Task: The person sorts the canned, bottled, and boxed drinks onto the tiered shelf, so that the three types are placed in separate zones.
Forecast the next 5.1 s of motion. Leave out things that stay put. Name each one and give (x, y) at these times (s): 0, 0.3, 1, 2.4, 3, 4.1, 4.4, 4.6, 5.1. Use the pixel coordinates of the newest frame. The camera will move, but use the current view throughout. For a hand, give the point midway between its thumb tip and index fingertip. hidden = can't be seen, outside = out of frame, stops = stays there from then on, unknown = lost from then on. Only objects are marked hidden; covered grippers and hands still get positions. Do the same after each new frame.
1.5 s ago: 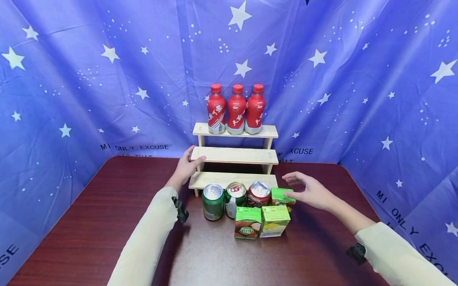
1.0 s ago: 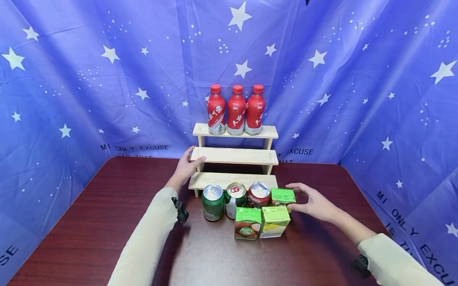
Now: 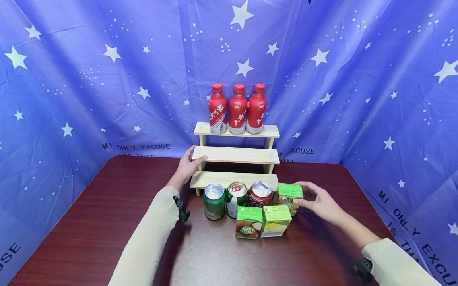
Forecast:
green pineapple juice box: (289, 198) (292, 191) (285, 171) (239, 148) (227, 146) (217, 141) stops
right hand: (297, 194) (302, 185) (294, 165) (246, 138) (233, 136) (224, 131) (225, 129) (225, 129) (232, 131)

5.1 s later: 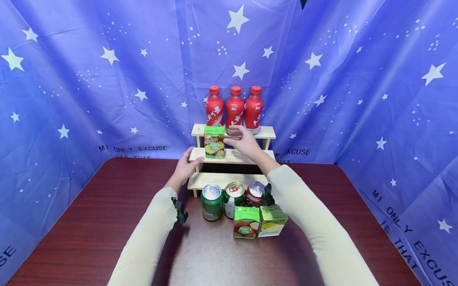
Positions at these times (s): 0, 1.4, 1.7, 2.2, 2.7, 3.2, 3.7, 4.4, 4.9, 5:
yellow lemon drink box: (272, 222) (272, 222) (272, 222) (272, 222) (272, 222) (274, 222) (277, 219) (295, 199) (294, 186) (294, 183)
right hand: (229, 132) (267, 177) (275, 187) (282, 212) (280, 218) (281, 218) (285, 214) (305, 193) (304, 180) (303, 177)

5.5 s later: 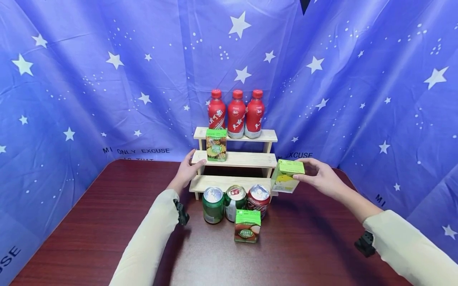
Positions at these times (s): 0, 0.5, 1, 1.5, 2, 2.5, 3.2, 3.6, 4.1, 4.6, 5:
yellow lemon drink box: (288, 176) (279, 168) (268, 161) (256, 154) (246, 147) (240, 145) stops
right hand: (298, 169) (289, 161) (278, 152) (264, 145) (253, 138) (247, 136) (246, 134) (249, 133) (256, 146) (261, 164) (265, 178)

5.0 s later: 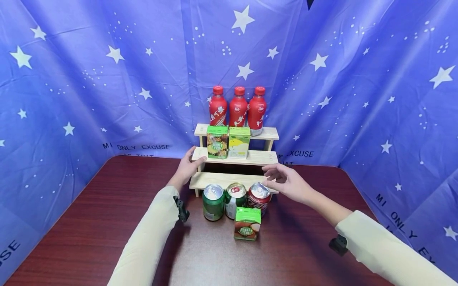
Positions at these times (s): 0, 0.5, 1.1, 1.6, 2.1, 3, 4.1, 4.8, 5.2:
green and red apple juice box: (248, 224) (248, 224) (248, 224) (248, 224) (251, 226) (286, 205) (287, 164) (274, 148) (266, 145)
right hand: (266, 177) (263, 196) (258, 214) (250, 221) (254, 223) (292, 200) (295, 156) (283, 137) (275, 135)

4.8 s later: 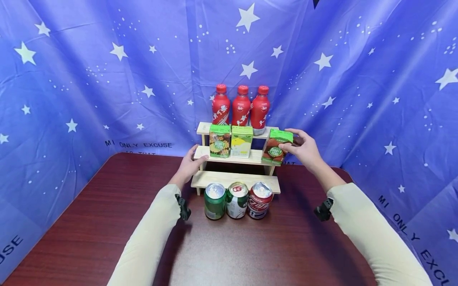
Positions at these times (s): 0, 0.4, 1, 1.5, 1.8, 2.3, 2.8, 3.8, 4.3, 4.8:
green and red apple juice box: (277, 148) (269, 145) (264, 144) stops
right hand: (286, 137) (278, 134) (272, 133) (271, 132) (272, 132) (277, 134) (283, 148) (265, 191) stops

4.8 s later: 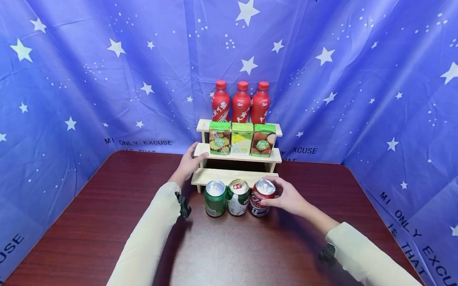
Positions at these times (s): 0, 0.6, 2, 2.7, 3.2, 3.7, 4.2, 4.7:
red soda can: (262, 197) (274, 184) (243, 161) (223, 164) (217, 166) stops
right hand: (265, 190) (278, 176) (245, 152) (223, 155) (217, 157) (216, 156) (219, 156) (233, 162)

